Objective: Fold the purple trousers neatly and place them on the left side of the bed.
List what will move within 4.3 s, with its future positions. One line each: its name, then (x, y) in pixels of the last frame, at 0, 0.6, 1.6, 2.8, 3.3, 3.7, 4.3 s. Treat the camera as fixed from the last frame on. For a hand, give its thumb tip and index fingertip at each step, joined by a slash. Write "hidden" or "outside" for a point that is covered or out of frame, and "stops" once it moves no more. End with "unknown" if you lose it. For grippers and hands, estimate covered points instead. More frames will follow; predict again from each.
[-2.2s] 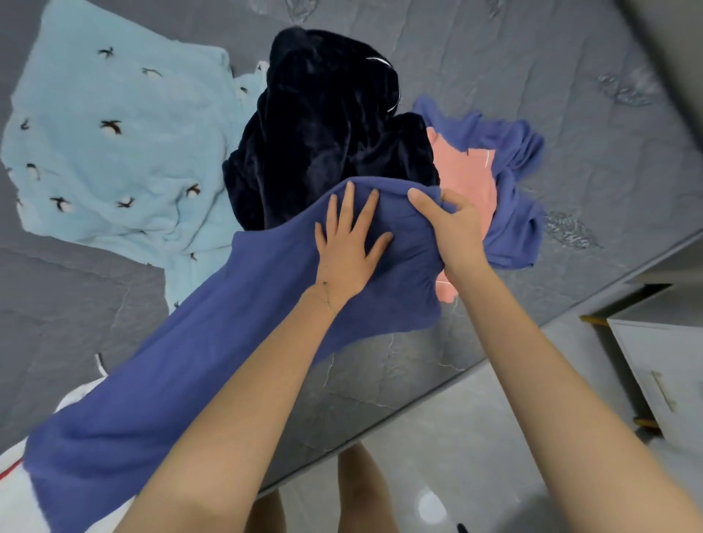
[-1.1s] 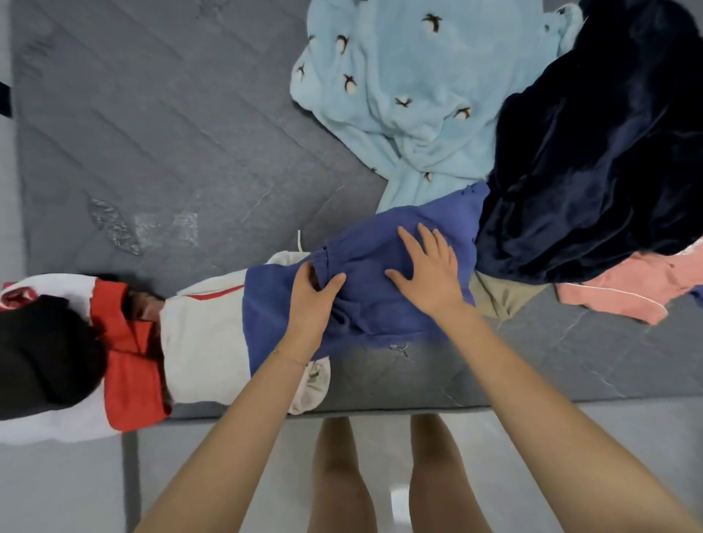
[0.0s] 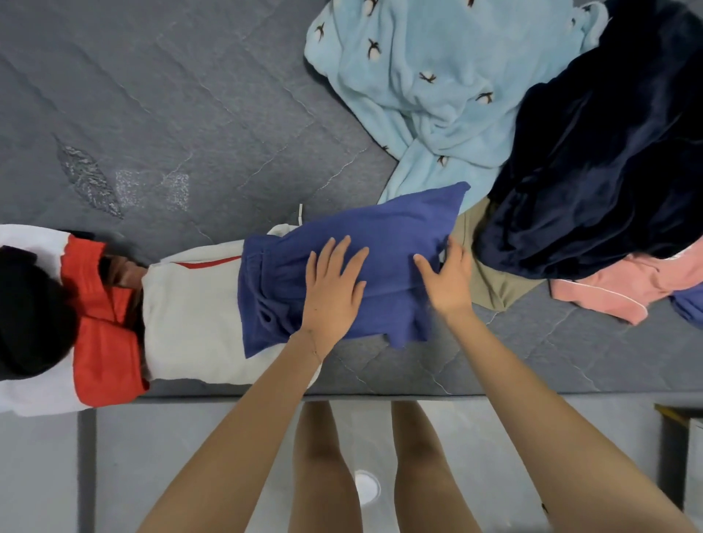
purple trousers: (368, 264) (360, 255) (456, 258) (427, 259) (424, 265) (429, 256) (432, 281)
left hand: (358, 281)/(361, 253) (379, 306)/(375, 258) (460, 311)/(462, 255) (354, 282)/(350, 274) (398, 300)/(387, 258) (450, 284)/(448, 243) (483, 235)/(483, 227)
right hand: (416, 254)/(444, 239) (403, 274)/(407, 272) (525, 267)/(530, 267) (397, 291)/(413, 252) (420, 294)/(440, 253) (477, 289)/(514, 254) (489, 300)/(492, 300)

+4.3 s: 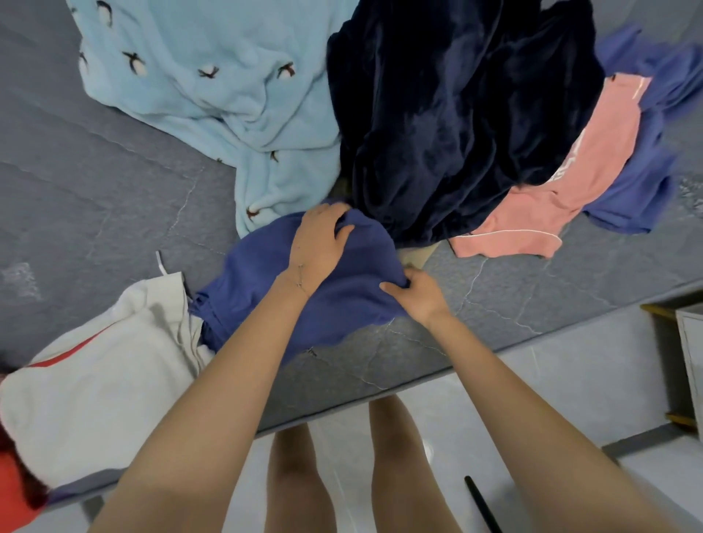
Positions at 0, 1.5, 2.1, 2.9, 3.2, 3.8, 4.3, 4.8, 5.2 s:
purple trousers: (313, 288) (268, 293) (271, 288) (281, 297) (273, 299) (254, 265) (268, 260) (266, 263) (263, 264)
left hand: (345, 222)/(346, 212) (204, 313)/(193, 283) (252, 333)/(224, 323) (258, 347)/(255, 338) (229, 345)/(231, 340) (206, 310)/(205, 290) (229, 291)/(195, 279) (225, 289)/(214, 309) (211, 289)/(224, 281)
right hand: (384, 284)/(389, 282) (262, 340)/(273, 314) (279, 324)/(293, 311) (294, 330)/(300, 331) (279, 326)/(284, 327) (254, 271)/(262, 249) (258, 284)/(272, 235) (245, 273)/(265, 258) (238, 271)/(254, 255)

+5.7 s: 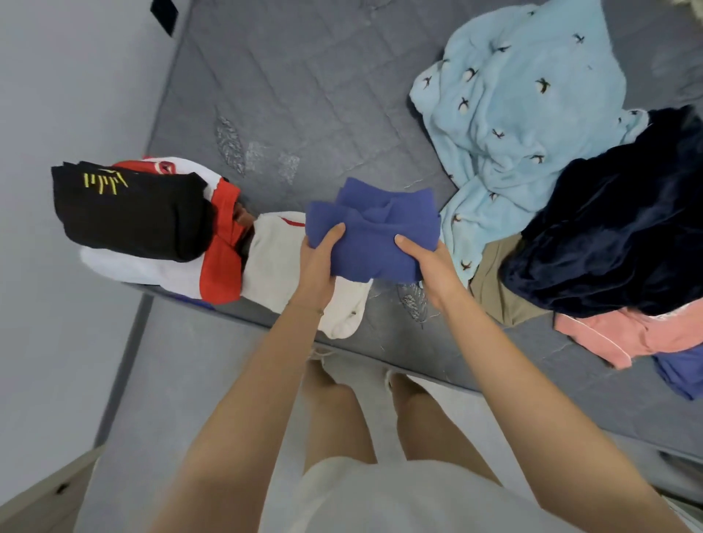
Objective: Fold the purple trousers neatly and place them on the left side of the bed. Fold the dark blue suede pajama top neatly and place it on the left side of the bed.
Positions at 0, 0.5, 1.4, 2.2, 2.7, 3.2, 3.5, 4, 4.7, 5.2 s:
purple trousers: (373, 233) (174, 183) (143, 203) (121, 193) stops
dark blue suede pajama top: (615, 225) (615, 225) (615, 225) (615, 225) (615, 225) (615, 225) (615, 225) (615, 225) (623, 215) outside
left hand: (346, 228)/(341, 219) (87, 159)/(98, 150) (74, 180)/(83, 189) (177, 230)/(168, 190) (429, 314)/(431, 262) (558, 304)/(572, 251) (628, 292)/(647, 239) (683, 262)/(675, 215) (598, 230)/(582, 218) outside
right hand: (395, 238)/(401, 225) (169, 166)/(189, 168) (145, 198)/(160, 215) (256, 253)/(300, 220) (495, 358)/(545, 324) (640, 391)/(695, 369) outside outside (676, 255)/(692, 262) outside

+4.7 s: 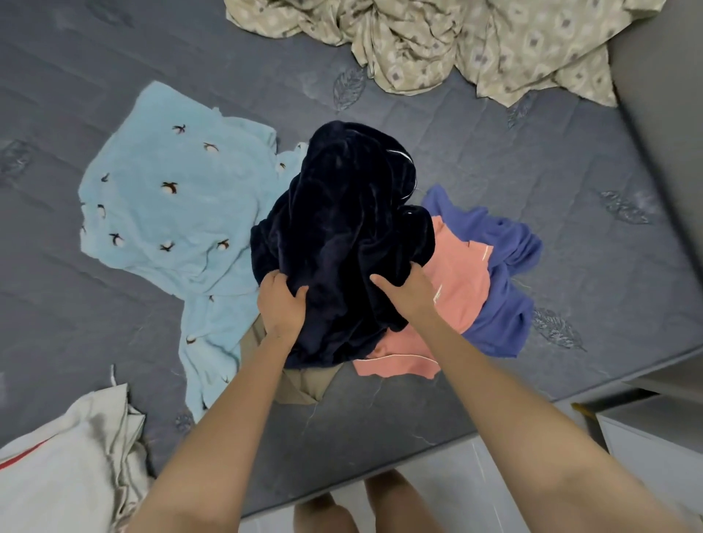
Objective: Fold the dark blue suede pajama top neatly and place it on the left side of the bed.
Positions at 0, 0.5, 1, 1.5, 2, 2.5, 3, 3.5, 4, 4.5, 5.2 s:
dark blue suede pajama top: (343, 242) (336, 264) (221, 338) outside outside outside outside outside outside outside outside
left hand: (304, 285)/(288, 280) (293, 231)/(287, 250) unknown
right hand: (373, 275)/(405, 261) (342, 253)/(348, 266) (233, 63)/(267, 128) unknown

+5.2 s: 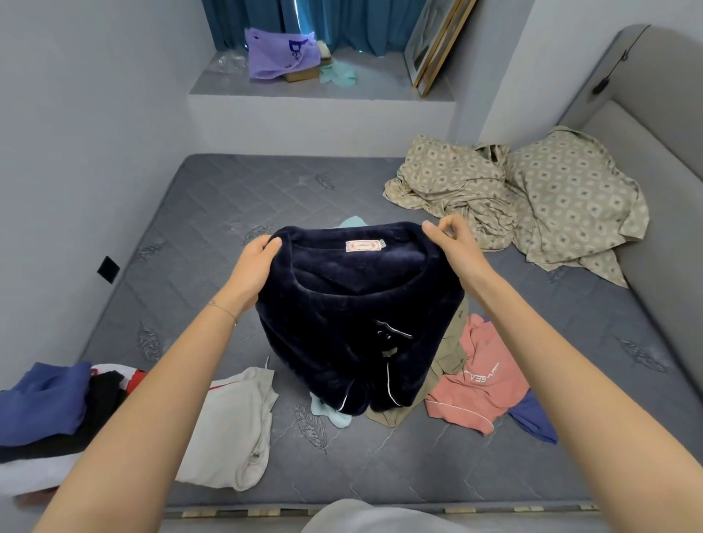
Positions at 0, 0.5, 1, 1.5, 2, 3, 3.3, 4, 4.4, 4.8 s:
dark blue suede pajama top: (360, 313) (350, 319) (340, 311) (413, 364) (508, 515) (385, 394) (363, 359) (374, 362) (375, 360) (392, 349)
left hand: (279, 239)/(292, 244) (268, 235)/(277, 242) (275, 223)/(276, 230) (334, 231)/(329, 242) (381, 312)/(365, 318) (341, 272)/(337, 279) (324, 272)/(325, 274) (394, 317)/(397, 298) (421, 310)/(418, 311) (445, 287)/(444, 289)
right hand: (420, 226)/(436, 233) (396, 304)/(403, 281) (425, 243)/(420, 247) (508, 225)/(498, 241) (603, 315)/(578, 313) (439, 278)/(445, 291) (406, 276)/(407, 276) (429, 336)/(441, 333) (424, 336)/(427, 338) (456, 330)/(455, 332)

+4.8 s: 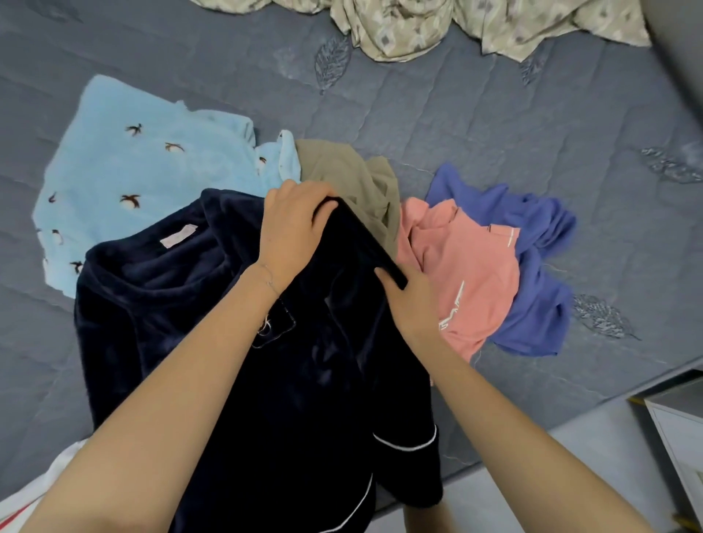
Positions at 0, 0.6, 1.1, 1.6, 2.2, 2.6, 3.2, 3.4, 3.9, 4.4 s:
dark blue suede pajama top: (264, 368) (262, 341) (264, 329) (279, 321) (289, 318) (267, 332) (239, 386) (239, 386) (239, 386) (221, 401)
left hand: (331, 196)/(331, 197) (411, 203)/(408, 209) (401, 199)/(396, 204) (483, 220)/(478, 220) (478, 207)/(469, 211) (470, 243)/(471, 212) (340, 293)/(314, 255) (279, 329)/(247, 292) (128, 400)/(90, 374) (64, 410)/(72, 412)
right hand: (379, 269)/(380, 268) (419, 237)/(425, 244) (473, 240)/(507, 255) (496, 270)/(507, 269) (556, 259)/(566, 266) (531, 256)/(541, 235) (384, 289)/(396, 245) (323, 319)/(331, 272) (182, 384)/(168, 333) (127, 396)/(88, 360)

